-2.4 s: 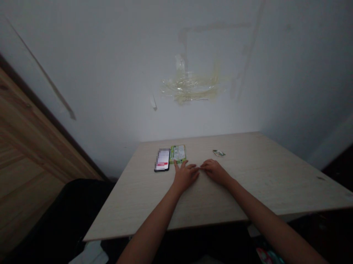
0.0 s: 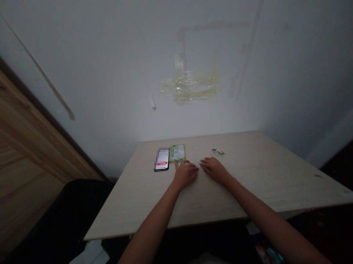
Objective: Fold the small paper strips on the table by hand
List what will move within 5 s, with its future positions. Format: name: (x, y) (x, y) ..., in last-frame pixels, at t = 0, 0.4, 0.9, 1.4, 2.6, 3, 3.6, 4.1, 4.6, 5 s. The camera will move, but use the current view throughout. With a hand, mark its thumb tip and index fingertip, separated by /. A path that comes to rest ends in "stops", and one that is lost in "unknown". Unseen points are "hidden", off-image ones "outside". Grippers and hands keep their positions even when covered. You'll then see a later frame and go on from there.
right hand: (204, 168)/(199, 165) (204, 168)/(199, 165) (204, 167)/(199, 165) (204, 167)/(199, 164) (206, 165)/(202, 164) (207, 165)/(204, 163) (207, 163)/(204, 161) (207, 162)/(204, 159) (205, 167)/(200, 165) (203, 167)/(199, 165)

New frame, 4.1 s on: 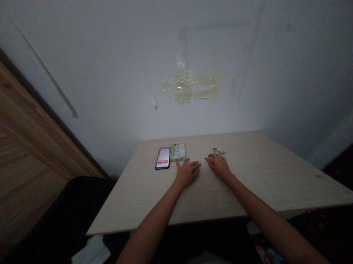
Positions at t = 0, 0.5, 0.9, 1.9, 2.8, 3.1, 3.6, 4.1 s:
left hand: (199, 170)/(202, 164) (199, 170)/(202, 164) (198, 168)/(200, 164) (193, 166)/(194, 166) (192, 167)/(193, 163) (192, 167)/(193, 164) (192, 167)/(194, 164) (195, 169)/(196, 165)
right hand: (208, 161)/(205, 158) (205, 166)/(201, 164) (204, 166)/(199, 164) (204, 166)/(200, 164) (206, 164)/(203, 163) (208, 163)/(204, 162) stops

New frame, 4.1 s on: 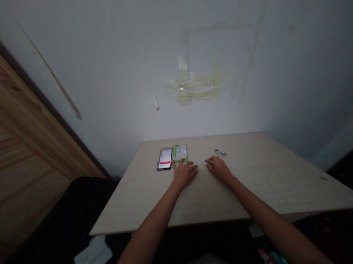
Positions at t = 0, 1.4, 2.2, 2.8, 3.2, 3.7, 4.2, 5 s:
left hand: (196, 170)/(198, 166) (201, 162)/(200, 161) (200, 162)/(200, 162) stops

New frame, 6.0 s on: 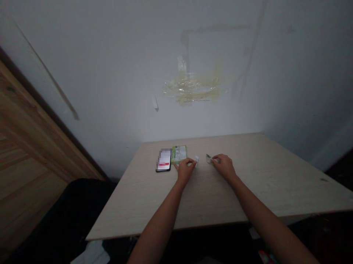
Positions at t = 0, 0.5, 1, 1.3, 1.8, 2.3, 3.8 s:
small white paper strip: (197, 161) (198, 162) (202, 164) (201, 165) (200, 164) (201, 165) (200, 168)
green and white printed paper strip: (211, 158) (207, 161) (207, 161) (204, 159) (203, 158) (203, 159) (202, 164)
right hand: (213, 159)/(213, 159) (210, 160)/(209, 159) (212, 159)/(213, 162) (209, 159)/(210, 161) (205, 162)/(202, 157) (205, 162)/(203, 156) (204, 167)/(201, 160)

